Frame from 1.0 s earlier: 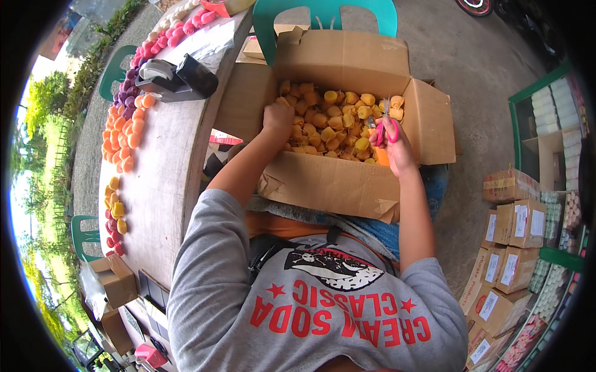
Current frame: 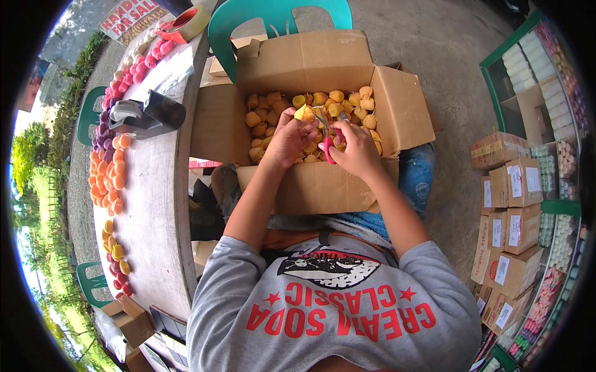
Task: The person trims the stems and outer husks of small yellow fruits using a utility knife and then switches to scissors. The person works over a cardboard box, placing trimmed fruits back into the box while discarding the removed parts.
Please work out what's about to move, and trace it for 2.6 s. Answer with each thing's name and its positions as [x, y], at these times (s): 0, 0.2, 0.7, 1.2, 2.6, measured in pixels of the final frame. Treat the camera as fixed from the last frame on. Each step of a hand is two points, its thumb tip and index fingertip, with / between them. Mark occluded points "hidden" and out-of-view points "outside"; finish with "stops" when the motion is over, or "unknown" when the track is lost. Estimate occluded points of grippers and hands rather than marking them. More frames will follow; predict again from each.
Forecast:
small yellow fruit: [304, 114] [311, 119] [309, 133] [310, 135] hidden
left hand: [302, 119]/[296, 112] [310, 126]/[304, 112] [310, 125]/[319, 118] [313, 128]/[323, 118] [280, 140]/[275, 132]
right hand: [327, 146]/[336, 130] [328, 143]/[335, 130] [334, 147]/[327, 142] [334, 147]/[329, 142] [328, 140]/[335, 136]

